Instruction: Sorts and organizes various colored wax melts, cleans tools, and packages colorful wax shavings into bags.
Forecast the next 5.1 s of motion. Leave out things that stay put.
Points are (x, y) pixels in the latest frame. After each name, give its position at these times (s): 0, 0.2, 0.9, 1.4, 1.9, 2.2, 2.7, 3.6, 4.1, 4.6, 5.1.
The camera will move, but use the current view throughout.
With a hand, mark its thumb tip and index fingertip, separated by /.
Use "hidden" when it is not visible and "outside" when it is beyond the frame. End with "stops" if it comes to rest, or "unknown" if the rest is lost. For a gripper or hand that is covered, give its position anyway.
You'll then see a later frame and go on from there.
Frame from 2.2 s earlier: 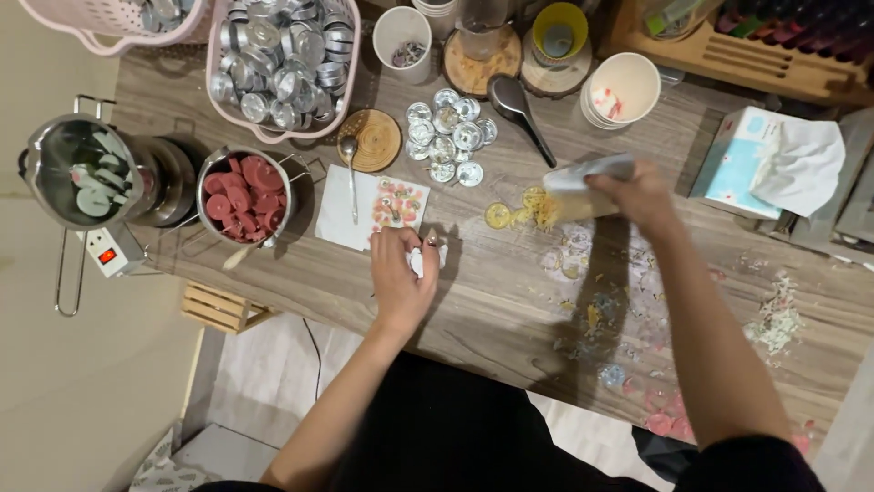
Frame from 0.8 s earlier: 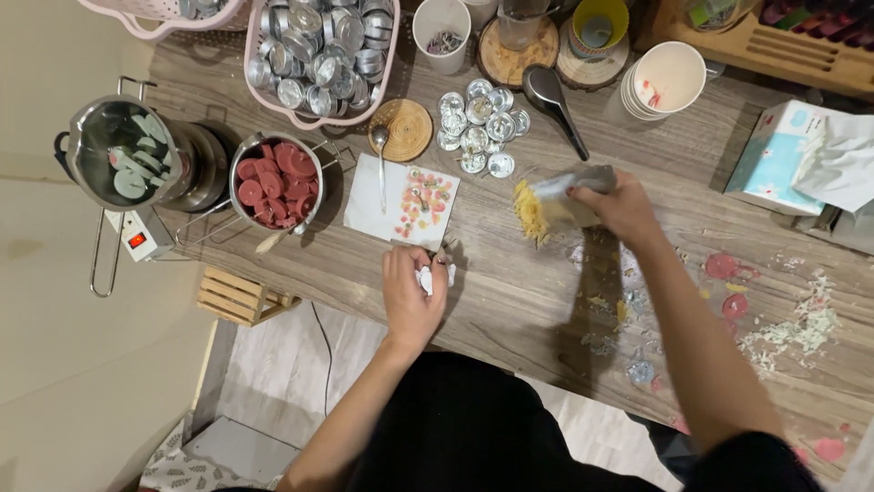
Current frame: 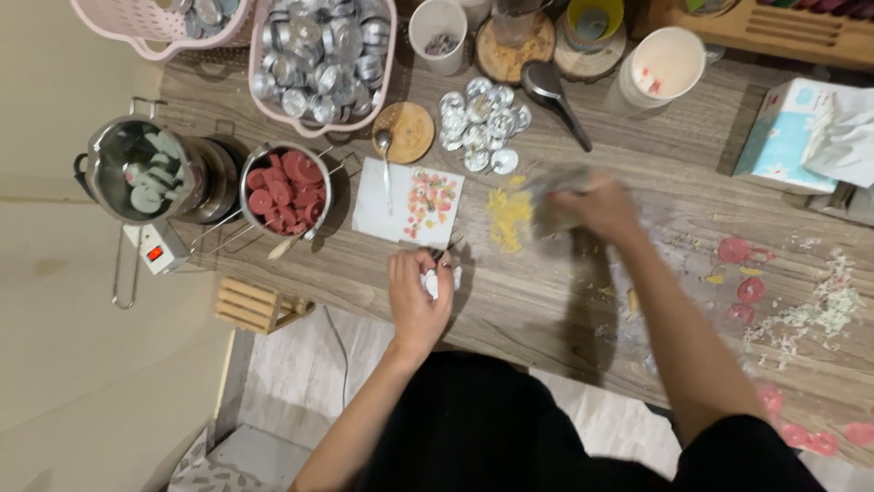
metal scraper: (560, 202) (587, 194) (562, 253) (468, 260) (470, 220) (544, 215) (461, 209) (591, 175) (519, 128) (594, 136) (528, 225)
crumpled white tissue: (437, 282) (426, 286) (386, 263) (326, 207) (307, 200) (303, 200) (305, 192) (296, 187) (294, 186) (285, 182) (297, 189)
pile of yellow wax shavings: (508, 216) (508, 216) (508, 216) (508, 216) (506, 210) (568, 218) (626, 203) stops
left hand: (444, 263)/(431, 267) (431, 269)/(420, 272) (398, 248)/(383, 247) (343, 198)/(329, 193) (332, 188)/(318, 188) (328, 190)/(313, 191) (329, 182)/(315, 181) (318, 179)/(305, 176) (317, 177)/(304, 175) (307, 172)/(293, 171) (322, 183)/(308, 179)
right hand: (554, 197)/(555, 187) (582, 191)/(582, 182) (560, 269)/(573, 255) (465, 290)/(467, 248) (444, 231)/(451, 217) (524, 216)/(536, 205) (442, 220)/(452, 203) (600, 167)/(604, 175) (500, 127)/(512, 118) (581, 140)/(604, 133) (496, 235)/(513, 216)

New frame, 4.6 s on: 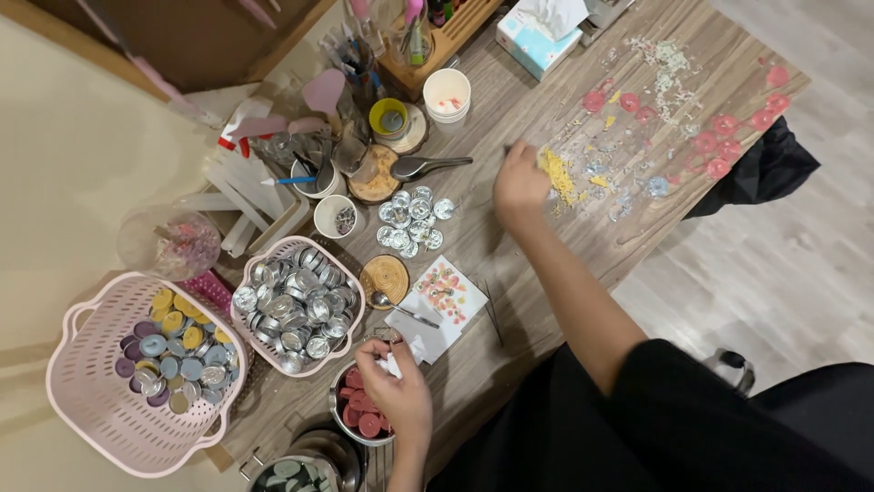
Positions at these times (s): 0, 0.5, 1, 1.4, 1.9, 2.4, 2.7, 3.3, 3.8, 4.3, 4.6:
metal scraper: (520, 154) (546, 236) (551, 228) (574, 188) (585, 199) (586, 223) (603, 214) (623, 193) (607, 248) (625, 230) (653, 228)
crumpled white tissue: (392, 364) (403, 359) (430, 349) (448, 336) (464, 328) (490, 306) (501, 298) (511, 254) (520, 263) (525, 258) (539, 257)
left hand: (399, 341)/(390, 351) (414, 338)/(404, 345) (438, 328)/(428, 337) (458, 320)/(448, 324) (471, 308)/(462, 316) (498, 288)/(489, 295) (509, 278)/(500, 287) (499, 239)/(493, 245) (509, 243)/(502, 256) (515, 240)/(508, 253) (528, 242)/(522, 252)
right hand: (516, 164)/(523, 148) (535, 263)/(531, 241) (553, 254)/(542, 230) (570, 192)/(566, 180) (582, 215)/(574, 196) (588, 236)/(581, 216) (606, 225)/(599, 210) (625, 204)/(621, 189) (610, 271)/(601, 255) (625, 253)/(618, 233) (651, 249)/(645, 230)

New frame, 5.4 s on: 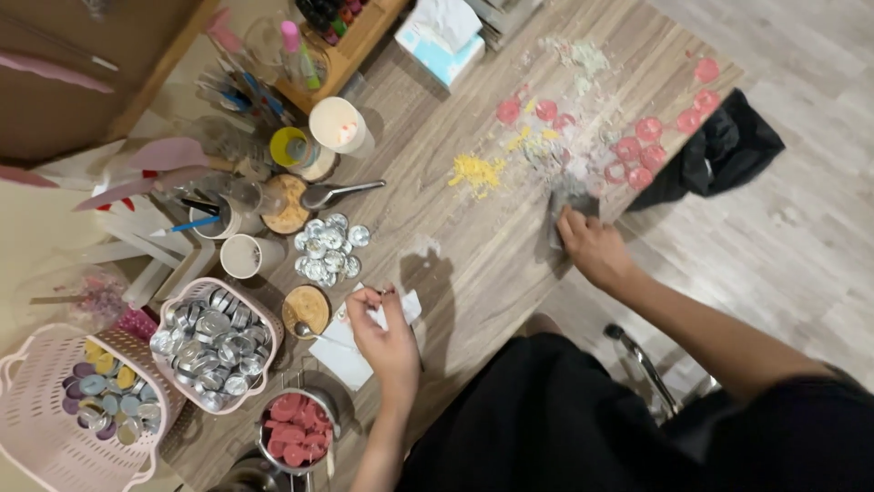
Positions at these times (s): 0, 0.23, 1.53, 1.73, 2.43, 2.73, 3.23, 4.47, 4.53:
metal scraper: (572, 216) (556, 227) (541, 231) (555, 159) (550, 150) (561, 140) (557, 143) (520, 139) (518, 139)
crumpled white tissue: (402, 309) (401, 305) (435, 295) (438, 294) (441, 289) (439, 294) (438, 293) (430, 286) (430, 284)
left hand: (385, 291)/(379, 304) (386, 287)/(379, 303) (421, 279)/(415, 289) (423, 278)/(417, 287) (428, 271)/(422, 281) (425, 277)/(421, 289) (423, 276)/(419, 287) (415, 272)/(409, 281) (414, 271)/(408, 280)
right hand: (574, 237)/(565, 208) (567, 249)/(551, 223) (553, 242)/(542, 225) (554, 178)/(549, 161) (557, 172)/(543, 149) (559, 163)/(555, 152) (555, 164)/(553, 154) (520, 158)/(517, 150) (515, 158)/(512, 150)

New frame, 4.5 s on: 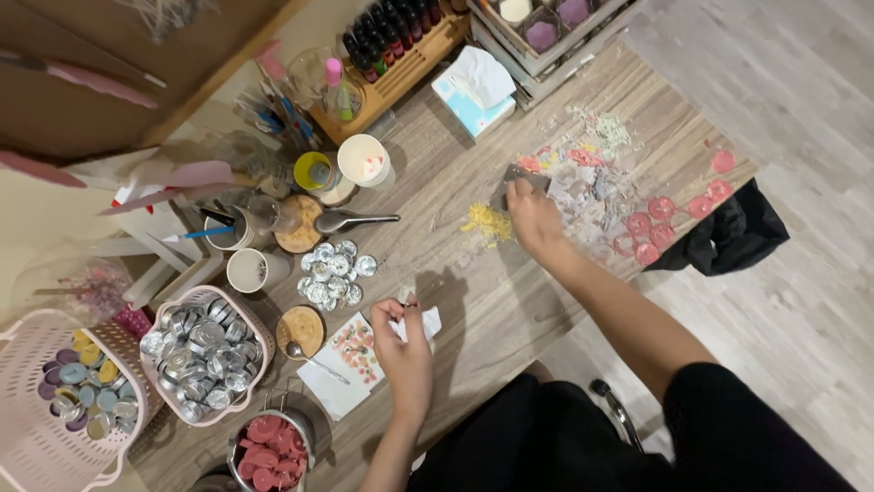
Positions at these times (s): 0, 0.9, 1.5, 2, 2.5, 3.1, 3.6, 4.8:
metal scraper: (523, 186) (550, 200) (481, 261) (497, 233) (478, 213) (478, 266) (505, 267) (498, 232)
crumpled white tissue: (426, 323) (419, 330) (421, 340) (405, 358) (388, 365) (391, 354) (402, 353) (365, 386)
pile of yellow wax shavings: (488, 223) (488, 223) (489, 218) (568, 169) stops
left hand: (412, 308)/(405, 317) (407, 316)/(401, 326) (407, 326)/(401, 336) (390, 345)/(386, 355) (374, 352)/(368, 365) (376, 342)/(373, 350) (389, 339)/(385, 349) (348, 374)/(351, 385)
right hand: (518, 204)/(516, 196) (543, 216)/(556, 204) (479, 275)/(478, 265) (509, 244)/(504, 224) (475, 221)/(478, 211) (471, 280)/(475, 267) (504, 281)/(499, 259) (499, 241)/(498, 226)

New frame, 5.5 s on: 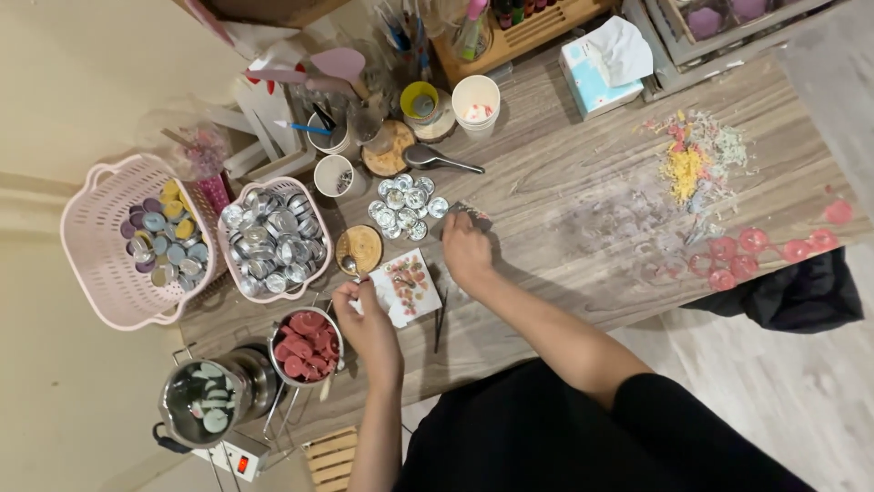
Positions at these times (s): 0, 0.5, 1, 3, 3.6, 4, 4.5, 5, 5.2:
metal scraper: (471, 219) (511, 186) (585, 176) (742, 218) (721, 202) (724, 209) (711, 201) (725, 231) (722, 225)
crumpled white tissue: (369, 301) (339, 287) (369, 290) hidden hidden hidden (219, 201) (244, 355) (378, 371)
clear plastic cup of wax shavings with wooden stick: (197, 150) (197, 150) (197, 150) (157, 151) (148, 163) (143, 161) (177, 151) (170, 265) (368, 261)
left hand: (365, 282)/(363, 293) (341, 268)/(339, 280) (364, 270)/(364, 277) (199, 143)/(130, 157) (181, 151)/(114, 174) (184, 156)/(116, 172) (143, 158)/(188, 147) (138, 294)/(186, 248) (326, 294)/(357, 288)
right hand: (455, 231)/(457, 227) (515, 178)/(522, 187) (583, 184)/(590, 173) (753, 227)/(759, 216) (714, 223)/(721, 220) (715, 228)/(722, 215) (701, 212)/(700, 210) (716, 239)/(721, 230) (713, 234)/(713, 230)

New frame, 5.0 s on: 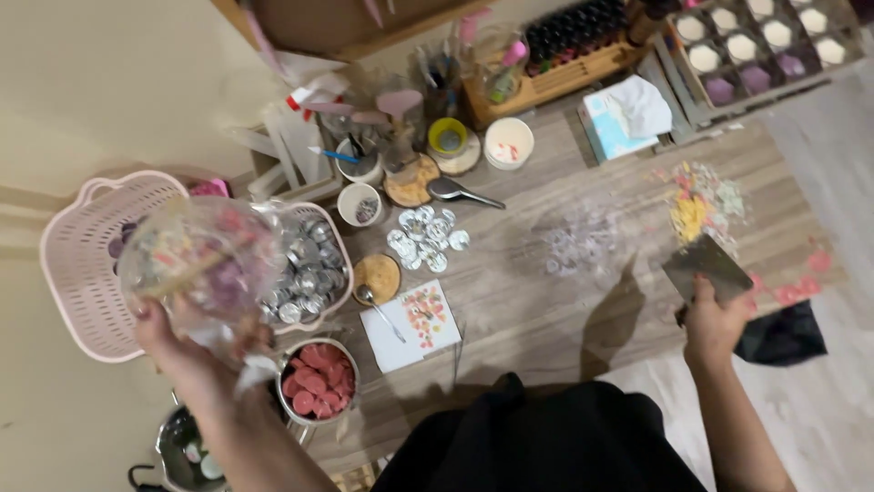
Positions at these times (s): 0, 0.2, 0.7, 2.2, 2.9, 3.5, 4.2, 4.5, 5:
metal scraper: (707, 271) (705, 266) (788, 254) (802, 206) (779, 198) (768, 203) (736, 198) (733, 204) (792, 188)
crumpled white tissue: (251, 369) (393, 391) (604, 344) hidden hidden hidden hidden hidden hidden
clear plastic cup of wax shavings with wooden stick: (202, 268) (400, 278) (629, 281) (623, 297) (612, 304) (644, 307) (647, 333) (661, 330) (689, 295)
pile of pale green wax shavings: (728, 200) (728, 200) (728, 200) (728, 200) outside outside outside (862, 213) outside
left hand: (149, 298)/(197, 251) (346, 308)/(373, 304) (597, 292)/(608, 291) (647, 314)/(572, 304) (622, 318)/(599, 298) (646, 320)/(627, 299) (646, 340)/(623, 322) (659, 338)/(637, 319) (671, 316)/(674, 312)
right hand: (700, 277)/(704, 270) (697, 273)/(696, 269) (798, 262)/(787, 257) (814, 203)/(810, 195) (793, 196)/(787, 186) (782, 200)/(777, 188) (755, 192)/(756, 172) (745, 202)/(740, 189) (809, 191)/(803, 180)

